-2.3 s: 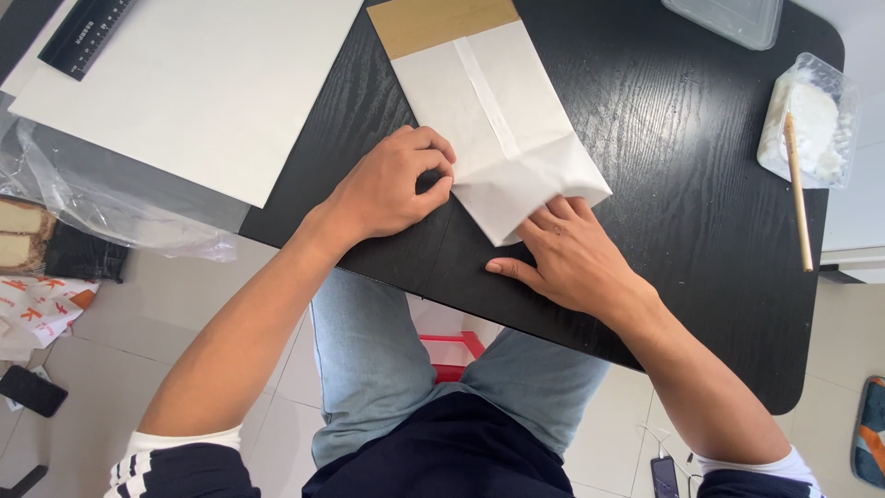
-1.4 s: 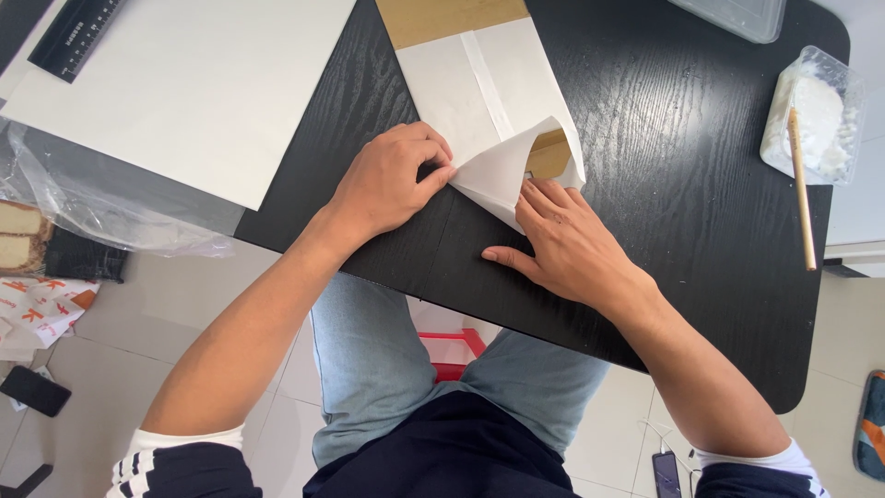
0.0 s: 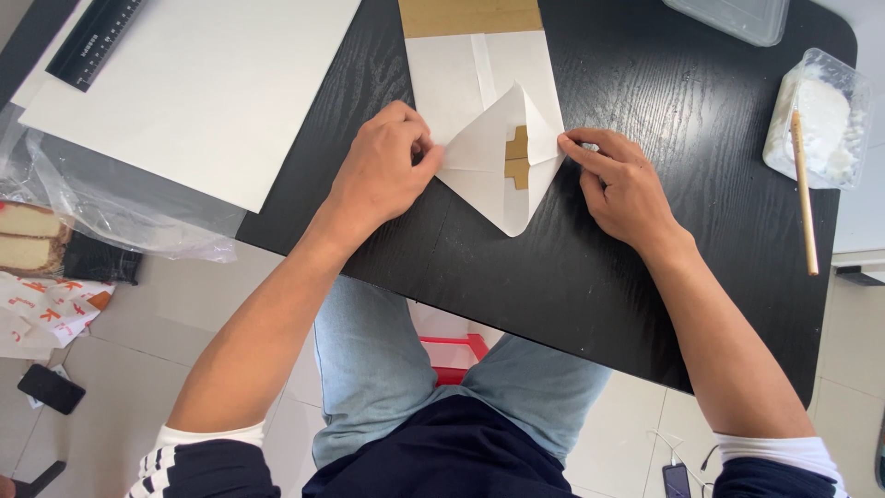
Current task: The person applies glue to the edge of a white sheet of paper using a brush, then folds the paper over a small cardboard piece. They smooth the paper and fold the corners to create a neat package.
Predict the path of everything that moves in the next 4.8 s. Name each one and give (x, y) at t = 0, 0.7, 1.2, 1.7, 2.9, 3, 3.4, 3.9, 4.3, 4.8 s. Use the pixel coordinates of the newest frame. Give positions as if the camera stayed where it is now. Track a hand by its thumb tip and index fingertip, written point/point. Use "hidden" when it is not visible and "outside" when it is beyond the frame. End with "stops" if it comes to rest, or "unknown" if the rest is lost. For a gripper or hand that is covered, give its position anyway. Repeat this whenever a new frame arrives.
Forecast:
white paper bag with brown band: (484, 100) (530, 79) (529, 79) (529, 80) (480, 89) (480, 87) (477, 93) stops
left hand: (444, 146)/(429, 155) (512, 104)/(508, 112) (507, 106)/(512, 116) (509, 116)/(502, 118) (414, 114)/(422, 120) (419, 121)/(426, 126) (455, 141)/(452, 153) (483, 134)/(481, 144) (523, 139)/(501, 162) (537, 156)/(524, 169)
right hand: (587, 164)/(558, 143) (592, 171)/(556, 148) (586, 170)/(555, 146) (588, 173)/(552, 149) (496, 243)/(472, 231) (492, 238)/(469, 213) (518, 215)/(492, 186) (533, 238)/(499, 221) (536, 222)/(509, 198) (531, 207)/(521, 190)

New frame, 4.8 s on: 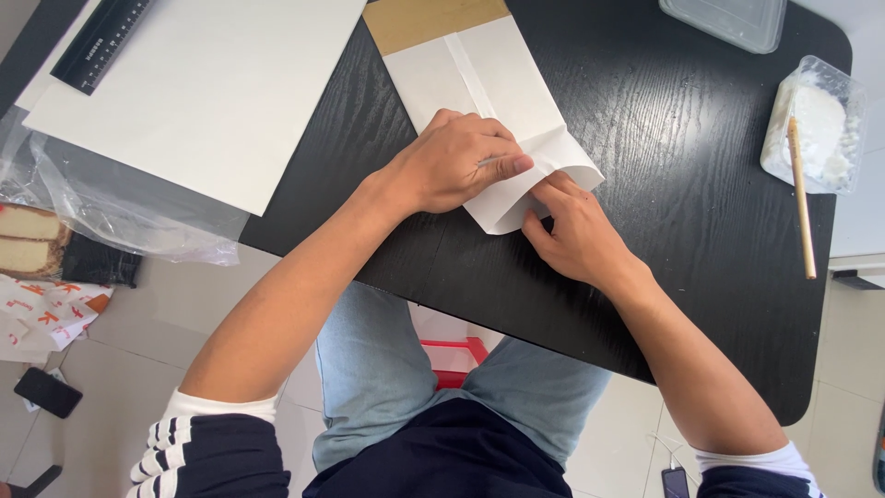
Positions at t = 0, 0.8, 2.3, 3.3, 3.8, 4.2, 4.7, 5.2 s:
left hand: (538, 160)/(525, 173) (484, 139)/(493, 140) (484, 142)/(492, 148) (484, 141)/(492, 149) (485, 140)/(491, 149) (479, 140)/(498, 152) (465, 143)/(495, 158) (454, 152)/(451, 165)
right hand: (531, 211)/(521, 194) (561, 176)/(559, 180) (558, 162)/(522, 130) (551, 158)/(518, 132) (567, 173)/(523, 139) (511, 245)/(514, 244) (508, 226)/(513, 228) (530, 206)/(492, 184)

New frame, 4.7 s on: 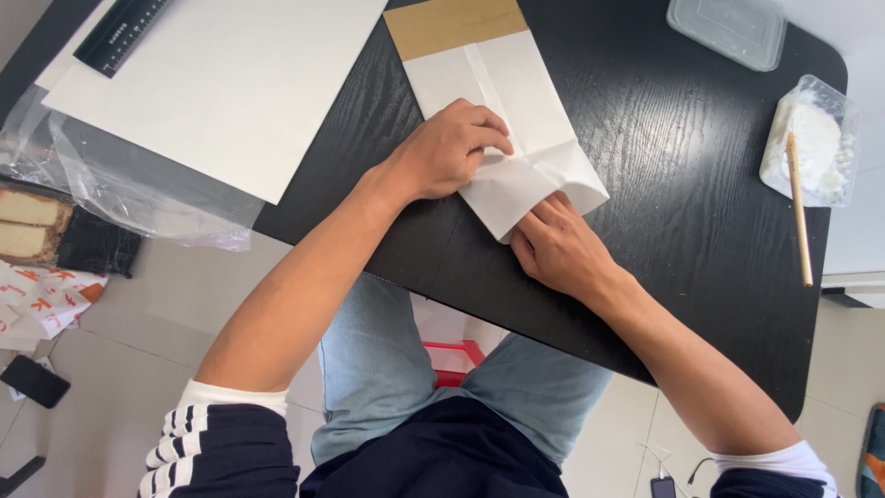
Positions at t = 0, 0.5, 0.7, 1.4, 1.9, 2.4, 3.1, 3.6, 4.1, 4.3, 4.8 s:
white paper bag with brown band: (498, 108) (493, 102) (490, 98) (494, 100) (519, 97) (533, 96) (536, 102) (496, 102) stops
left hand: (478, 142)/(506, 158) (469, 150)/(465, 163) (469, 148)/(457, 162) (455, 144)/(457, 139) (526, 126)/(511, 91) (507, 99)/(512, 109) (524, 77)/(527, 86) (444, 137)/(440, 144) stops
right hand: (516, 225)/(520, 227) (538, 206)/(502, 184) (539, 199)/(500, 165) (603, 170)/(566, 141) (603, 184)/(569, 147) (601, 187)/(563, 150) (598, 189)/(562, 149) (595, 188)/(560, 147) (593, 203)/(557, 164) (579, 228)/(536, 197) (557, 244)/(508, 234)

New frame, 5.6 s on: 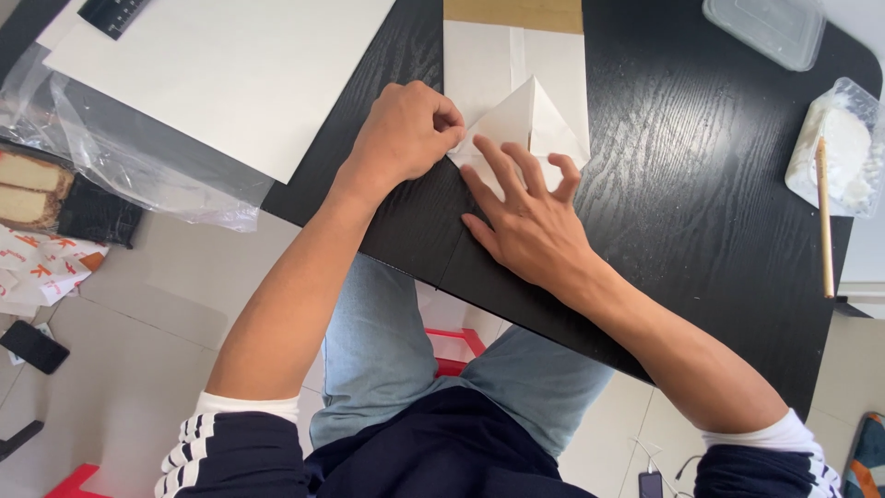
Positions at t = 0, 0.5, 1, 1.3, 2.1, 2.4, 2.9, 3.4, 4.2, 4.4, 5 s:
white paper bag with brown band: (517, 91) (520, 95) (516, 91) (509, 141) (510, 91) (518, 84) (521, 92) (526, 101) (524, 144) (523, 129) (528, 104)
left hand: (459, 125)/(462, 137) (459, 127)/(461, 138) (458, 129)/(461, 142) (464, 134)/(464, 139) (462, 133)/(464, 140) (463, 133)/(464, 139) (463, 135)/(471, 132) (482, 112)/(490, 105) (557, 156)/(558, 128) (552, 143)/(555, 119) (553, 100)/(560, 90)
right hand: (471, 209)/(473, 173) (520, 257)/(521, 229) (543, 161)/(525, 140) (479, 123)/(480, 116) (517, 88)/(527, 90) (556, 37)/(551, 42) (585, 142)/(582, 140) (583, 168)/(581, 167) stops

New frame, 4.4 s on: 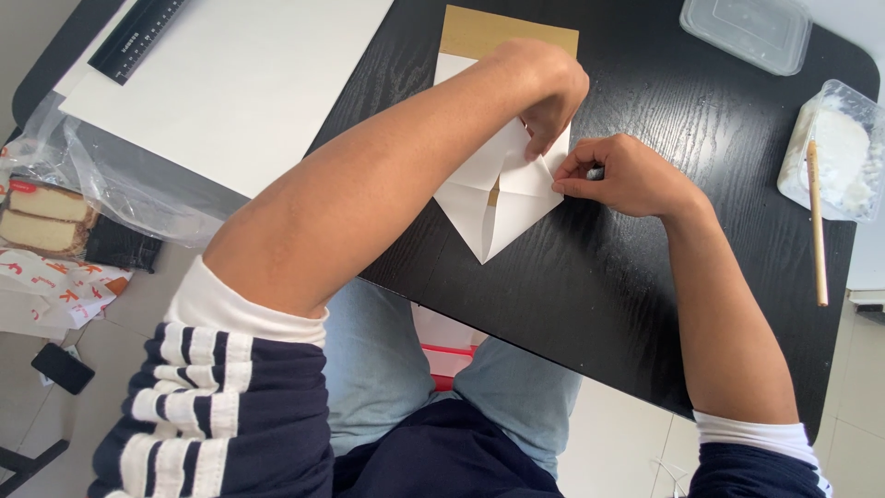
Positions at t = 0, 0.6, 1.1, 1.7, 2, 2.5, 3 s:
white paper bag with brown band: (501, 149) (501, 126) (501, 130) (503, 132) (500, 134) stops
left hand: (529, 162)/(531, 139) (522, 121)/(529, 112) (510, 105)/(498, 122) (500, 109)/(498, 128) (512, 102)/(515, 126) (516, 112)/(515, 125) (519, 113)/(515, 125)
right hand: (558, 187)/(562, 188) (558, 187)/(563, 188) (560, 188)/(555, 179) (527, 137)/(523, 116) (522, 137)/(510, 99) (520, 121)/(508, 81) (530, 114)/(518, 80)

